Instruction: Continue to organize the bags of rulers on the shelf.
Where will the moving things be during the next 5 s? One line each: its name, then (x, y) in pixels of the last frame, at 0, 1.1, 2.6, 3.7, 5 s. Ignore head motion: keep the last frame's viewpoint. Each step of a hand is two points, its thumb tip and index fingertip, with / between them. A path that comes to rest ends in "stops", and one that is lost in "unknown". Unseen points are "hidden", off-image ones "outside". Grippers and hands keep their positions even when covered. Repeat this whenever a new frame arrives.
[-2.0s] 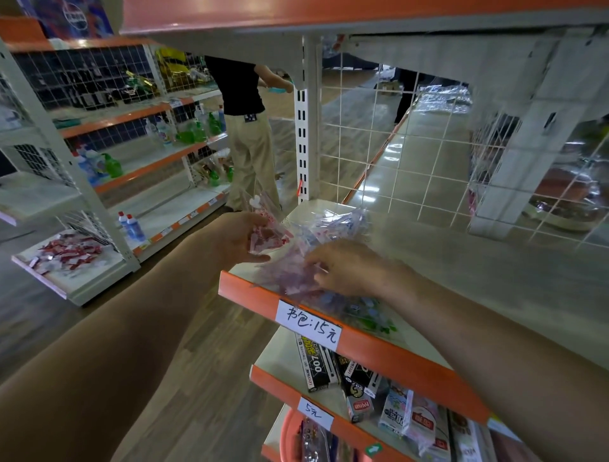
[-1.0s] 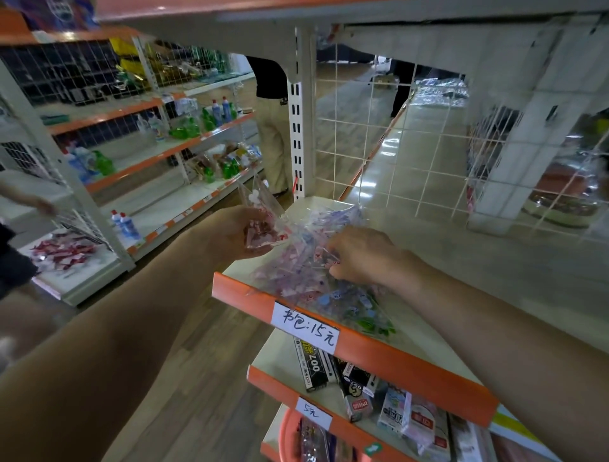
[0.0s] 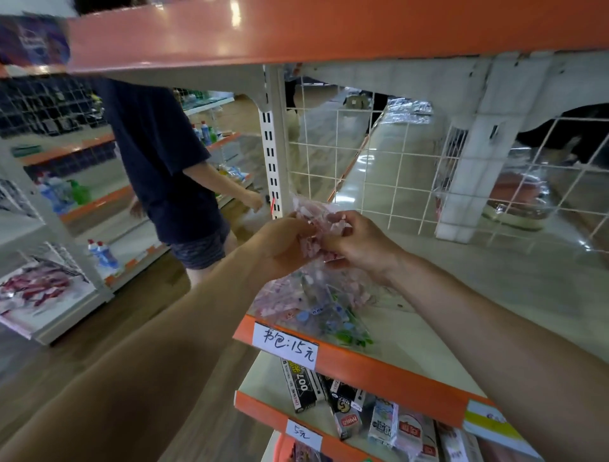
pink patterned ruler bags: (319, 231) (477, 272) stops
clear ruler bag with pink print: hidden hidden (329, 242) (231, 245) (240, 233)
left hand: (318, 235)/(334, 221) (378, 243)/(383, 245) (309, 246)/(311, 246) (231, 233)/(235, 233) (240, 227)/(244, 223)
right hand: (316, 240)/(324, 219) (490, 247)/(494, 258) (345, 235)/(337, 233) (280, 298)/(276, 295) (309, 304)/(331, 288)

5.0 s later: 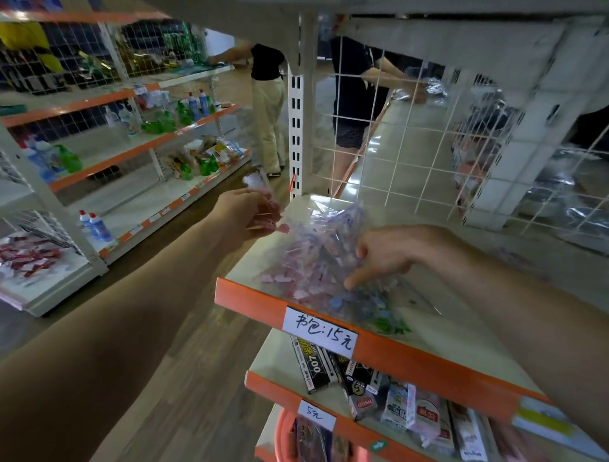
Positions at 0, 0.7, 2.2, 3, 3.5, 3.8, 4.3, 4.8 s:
clear ruler bag with pink print: (265, 210) (316, 227) (282, 244) (285, 230) (287, 231) (288, 229) (290, 225) (303, 206)
clear ruler bag with blue print: hidden hidden (338, 221) (324, 216) (335, 221) (346, 215) (358, 219) (362, 182)
left hand: (266, 203)/(271, 199) (314, 227)/(329, 213) (292, 233)/(293, 236) (289, 219)/(297, 221) (291, 223)/(299, 226) (290, 219)/(297, 222) (294, 216)/(302, 218) (305, 196)/(315, 191)
right hand: (344, 289)/(366, 273) (374, 218)/(366, 218) (358, 218)/(363, 217) (325, 231)/(341, 222) (334, 234)/(352, 236) (353, 215)/(356, 215) (355, 208)/(354, 204) (351, 166)/(350, 162)

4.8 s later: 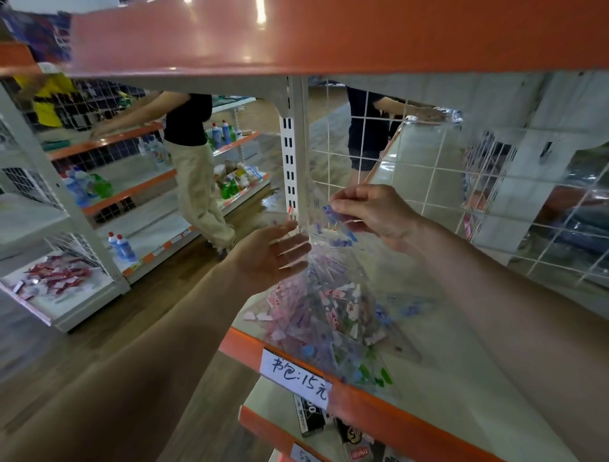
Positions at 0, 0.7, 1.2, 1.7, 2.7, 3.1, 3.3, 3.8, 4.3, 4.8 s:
clear ruler bag with pink print: (287, 244) (277, 246) (280, 249) (280, 224) (272, 185) (332, 243) (292, 243) (258, 263) (290, 235) (368, 218)
clear triangle ruler bag: hidden hidden hidden (335, 245) (368, 212) (353, 241) (298, 249) (263, 269) (298, 240) (375, 235)
clear ruler bag with blue print: (333, 227) (304, 261) (309, 280) (309, 280) hidden hidden hidden hidden hidden hidden
left hand: (290, 233)/(299, 228) (293, 233)/(290, 235) (285, 238)/(293, 236) (274, 220)/(285, 212) (271, 180)/(276, 168) (343, 235)/(350, 228) (299, 242)/(301, 232) (266, 266)/(270, 257) (295, 235)/(302, 228) (373, 213)/(384, 213)
right hand: (333, 206)/(331, 202) (346, 237)/(344, 232) (345, 256)/(340, 249) (345, 222)/(341, 213) (387, 194)/(385, 186) (359, 224)/(358, 219) (375, 256)/(369, 248) (331, 273)/(337, 271) (336, 231)/(333, 228) (377, 233)/(375, 220)

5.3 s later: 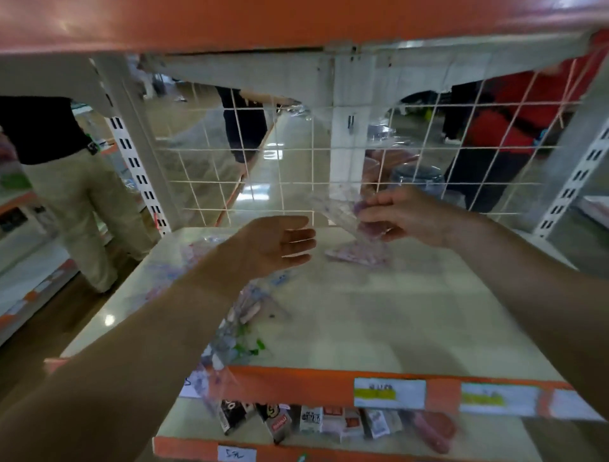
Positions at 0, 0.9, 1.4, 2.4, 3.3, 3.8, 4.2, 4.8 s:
clear ruler bag with pink print: (354, 217) (370, 244) (370, 251) hidden hidden hidden hidden hidden
clear triangle ruler bag: (338, 211) (372, 242) (390, 285) (374, 238) (374, 315) stops
left hand: (305, 225)/(311, 224) (354, 258)/(363, 239) (347, 231)/(351, 234) (328, 239)/(333, 236) (289, 284)/(279, 281) (259, 318)/(248, 258) (223, 298)/(201, 261) (189, 287)/(175, 271)
right hand: (357, 217)/(353, 213) (405, 242)/(389, 227) (410, 236)/(403, 223) (384, 238)/(380, 250) (353, 256)/(353, 259) (283, 282)/(268, 253) (243, 288)/(249, 271) (248, 273)/(249, 273)

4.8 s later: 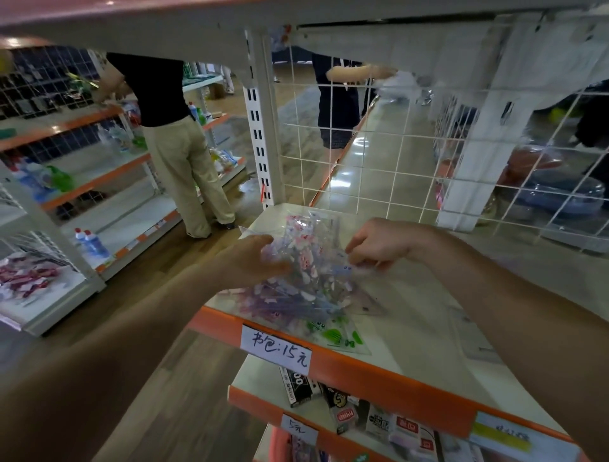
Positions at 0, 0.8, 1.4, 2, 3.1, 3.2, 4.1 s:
bunch of pink ruler bags: hidden (321, 237) (312, 218) (219, 237) (229, 216) (232, 206) (179, 234)
left hand: (299, 263)/(283, 244) (268, 213)/(275, 209) (261, 241)/(265, 239) (221, 223)/(230, 224) (220, 214)/(235, 212) (213, 192)/(244, 198) (184, 227)/(192, 225)
right hand: (352, 261)/(350, 261) (336, 225)/(335, 225) (329, 201)/(326, 202) (260, 235)/(257, 229) (253, 217)/(257, 219) (246, 211)/(249, 220) (229, 295)/(216, 276)

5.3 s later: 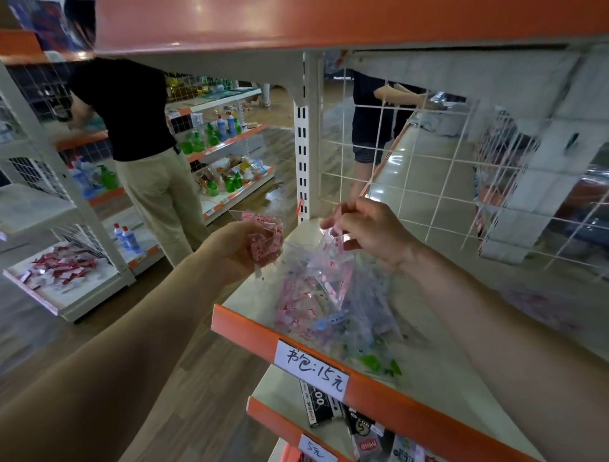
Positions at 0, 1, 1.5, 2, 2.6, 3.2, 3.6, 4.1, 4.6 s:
bunch of pink ruler bags: (264, 238) (537, 267) (554, 310) stops
clear ruler bag with purple print: hidden hidden hidden hidden (353, 290) (351, 290) (356, 271) (340, 267) (363, 245)
left hand: (268, 232)/(276, 233) (501, 261)/(509, 255) (389, 241)/(396, 241) (340, 302)/(325, 267) (321, 259)/(324, 261) (317, 268)/(316, 270) (335, 256)/(337, 260) (297, 256)/(306, 256) (361, 256)/(367, 250)
right hand: (337, 220)/(331, 219) (522, 262)/(532, 247) (503, 272)/(504, 266) (373, 303)/(380, 275) (353, 254)/(352, 252) (378, 292)/(376, 288) (367, 248)/(380, 266) (372, 273)/(377, 269) (379, 247)/(380, 239)

